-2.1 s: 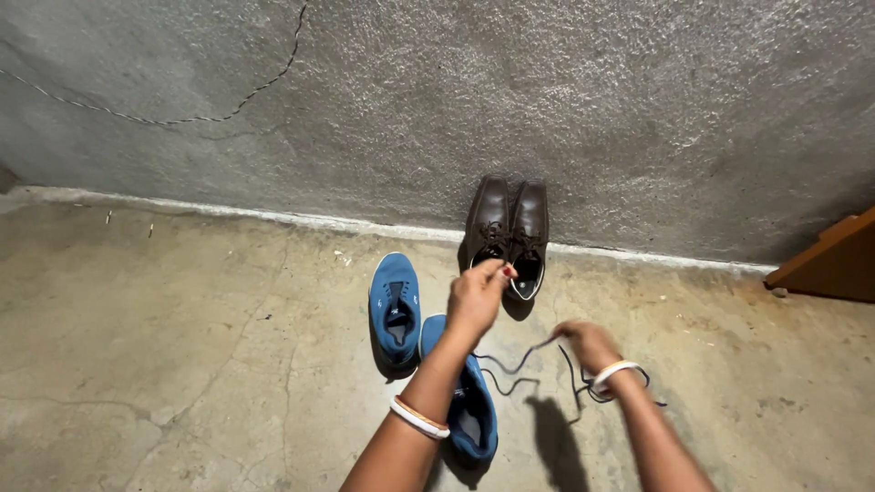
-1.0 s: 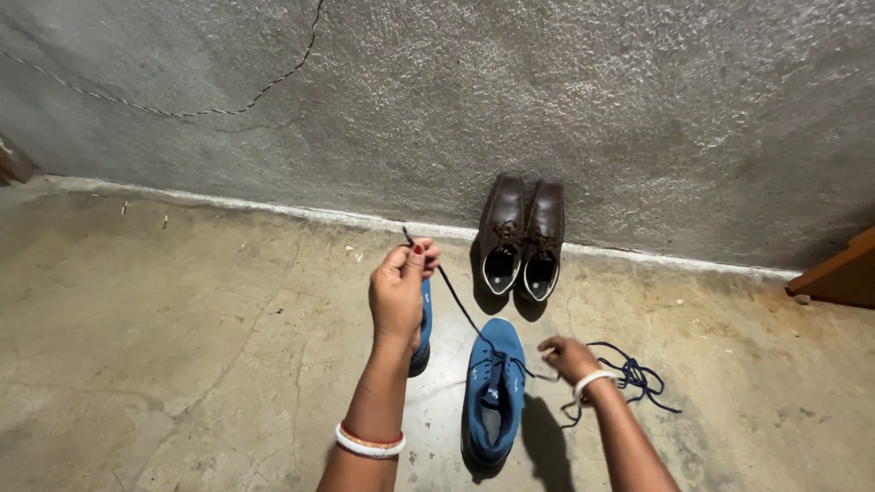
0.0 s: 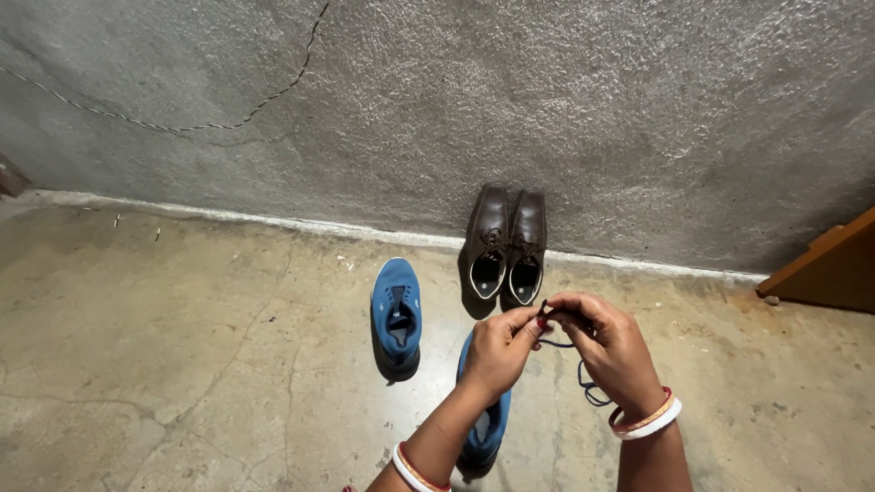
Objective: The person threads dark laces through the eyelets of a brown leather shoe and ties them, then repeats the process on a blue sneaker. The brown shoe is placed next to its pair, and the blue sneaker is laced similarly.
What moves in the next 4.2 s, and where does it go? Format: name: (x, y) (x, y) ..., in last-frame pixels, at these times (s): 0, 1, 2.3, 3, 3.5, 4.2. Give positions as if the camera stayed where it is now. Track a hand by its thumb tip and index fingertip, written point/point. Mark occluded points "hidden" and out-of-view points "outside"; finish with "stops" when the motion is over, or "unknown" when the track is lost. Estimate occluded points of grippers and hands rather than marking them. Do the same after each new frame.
blue sneaker: (487, 407) (482, 389) (482, 391) (482, 391) (480, 389) (477, 397)
dark navy shoelace: (550, 342) (492, 353) (512, 359) (530, 370) (519, 356) (514, 359)
left hand: (540, 320)/(547, 312) (433, 263)/(443, 257) (427, 264)/(436, 258) (524, 336)/(527, 338) (477, 360)/(471, 354) (451, 394)/(455, 373)
right hand: (561, 322)/(552, 306) (496, 405)/(508, 405) (611, 321)/(608, 313) (525, 329)/(507, 321) (659, 303)/(670, 288) (539, 336)/(538, 332)

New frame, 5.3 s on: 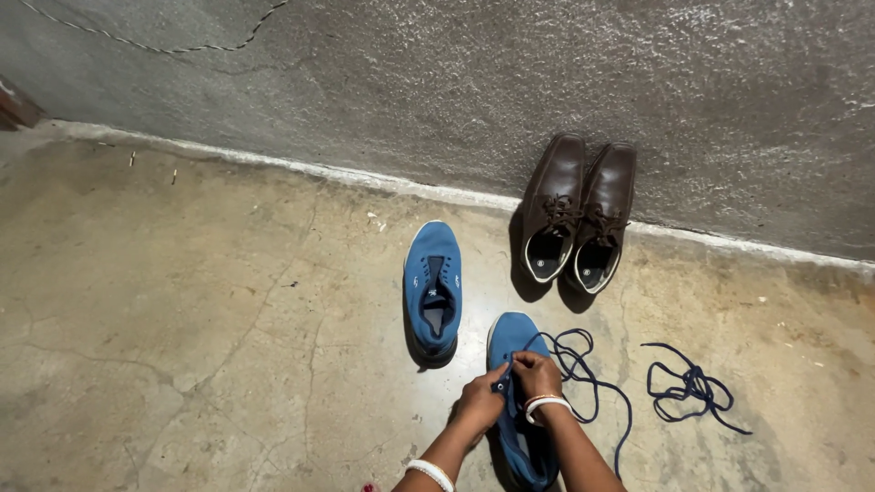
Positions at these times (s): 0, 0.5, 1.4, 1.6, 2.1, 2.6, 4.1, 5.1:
dark navy shoelace: (574, 364) (575, 363) (573, 363) (551, 351) (543, 356) (547, 362) (532, 358) (537, 357)
left hand: (495, 400)/(504, 367) (508, 380)/(511, 365) (497, 351)/(497, 350) (482, 327)/(484, 329) (424, 266)/(425, 262) (406, 258)/(406, 253) (536, 404)/(529, 402) (536, 405)/(530, 401)
right hand: (513, 361)/(515, 356) (518, 360)/(512, 357) (520, 363)/(521, 358) (561, 358)/(562, 352) (587, 398)/(595, 379) (576, 374)/(584, 361) (547, 356)/(545, 358) (549, 355)/(553, 360)

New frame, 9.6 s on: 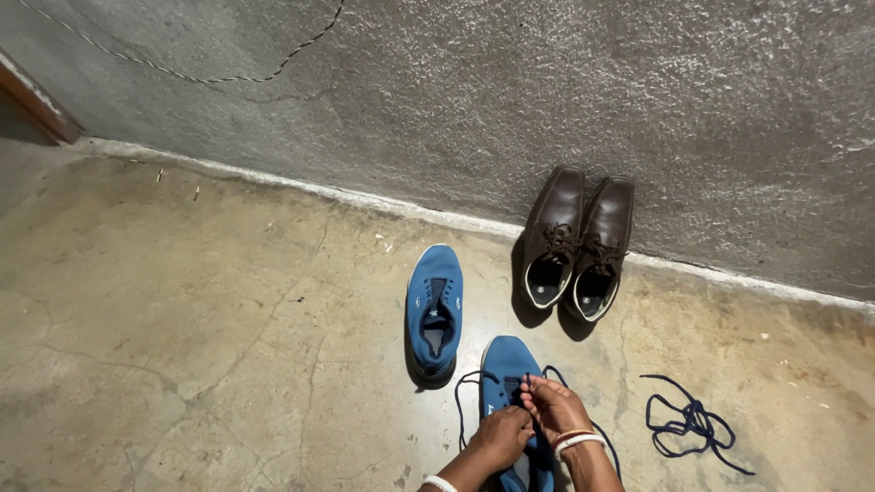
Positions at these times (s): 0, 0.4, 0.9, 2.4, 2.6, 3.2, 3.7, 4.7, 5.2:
dark navy shoelace: (526, 379) (527, 376) (551, 387) (526, 382) (532, 386) stops
left hand: (533, 431)/(526, 427) (532, 430)/(527, 426) (522, 387)/(523, 390) (420, 271)/(417, 257) (499, 321)/(502, 314) (526, 395)/(526, 393) (527, 387)/(526, 392) (522, 393)/(526, 384) (527, 402)/(530, 380)
right hand: (535, 382)/(525, 379) (528, 385)/(522, 376) (624, 386)/(622, 379) (546, 409)/(546, 398) (548, 410)/(544, 398) (552, 413)/(540, 400) (550, 411)/(539, 400) (547, 401)/(536, 389) (543, 393)/(543, 391)

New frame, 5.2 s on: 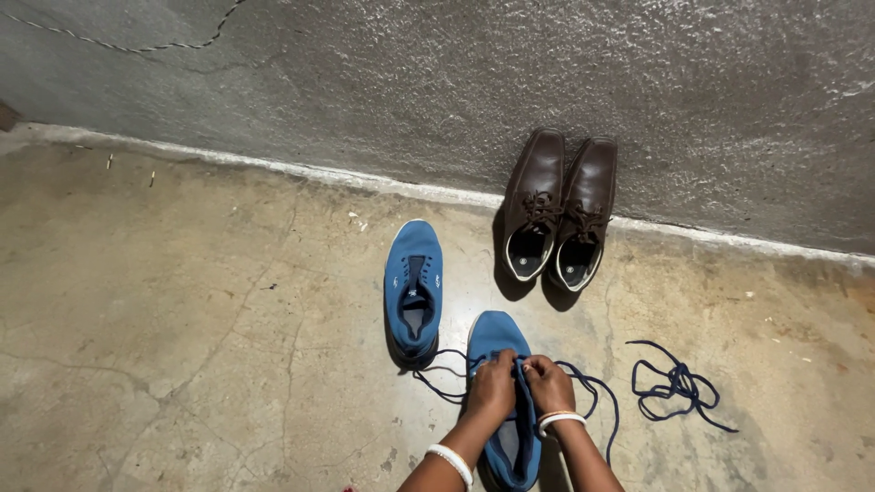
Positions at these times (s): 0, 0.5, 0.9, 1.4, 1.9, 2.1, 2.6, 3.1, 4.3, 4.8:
blue sneaker: (507, 398) (505, 400) (505, 402) (504, 402) (505, 403) (506, 403) (506, 402) (503, 403) (505, 411) (491, 416)
dark navy shoelace: (521, 361) (522, 359) (538, 363) (570, 374) (572, 379) (571, 382) (543, 375) (544, 368) (574, 348) (558, 327)
left hand: (510, 377)/(513, 355) (513, 413)/(495, 380) (501, 407)/(484, 386) (501, 407)/(482, 387) (500, 409)/(482, 385) (501, 407)/(482, 383) (501, 406)/(482, 381) (496, 409)/(482, 382) (532, 370)/(527, 360) (527, 314)/(534, 316)
right hand: (527, 366)/(527, 363) (559, 363)/(554, 359) (605, 353)/(599, 354) (694, 356)/(685, 355) (765, 371)/(765, 374) (710, 378)/(713, 386) (568, 385)/(561, 373) (564, 381)/(558, 376) (607, 332)/(595, 328) (641, 268)/(634, 250)

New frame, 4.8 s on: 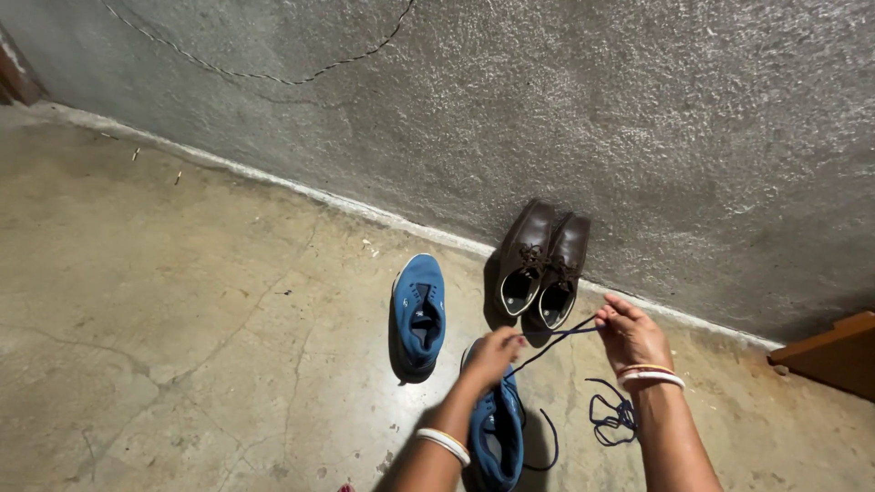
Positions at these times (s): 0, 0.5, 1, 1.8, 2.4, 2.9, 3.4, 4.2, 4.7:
dark navy shoelace: (544, 351) (523, 360) (519, 361) (513, 397) (517, 370) stops
left hand: (519, 340)/(523, 342) (486, 337)/(485, 335) (502, 338)/(506, 334) (482, 412)/(478, 393) (464, 406)/(472, 392) stops
right hand: (611, 309)/(605, 296) (568, 345)/(569, 315) (533, 342)/(531, 336) (508, 356)/(505, 351) (486, 396)/(486, 400) (484, 393)/(485, 397) (486, 391)/(491, 396) (483, 396)/(482, 397) (484, 398)/(485, 397)

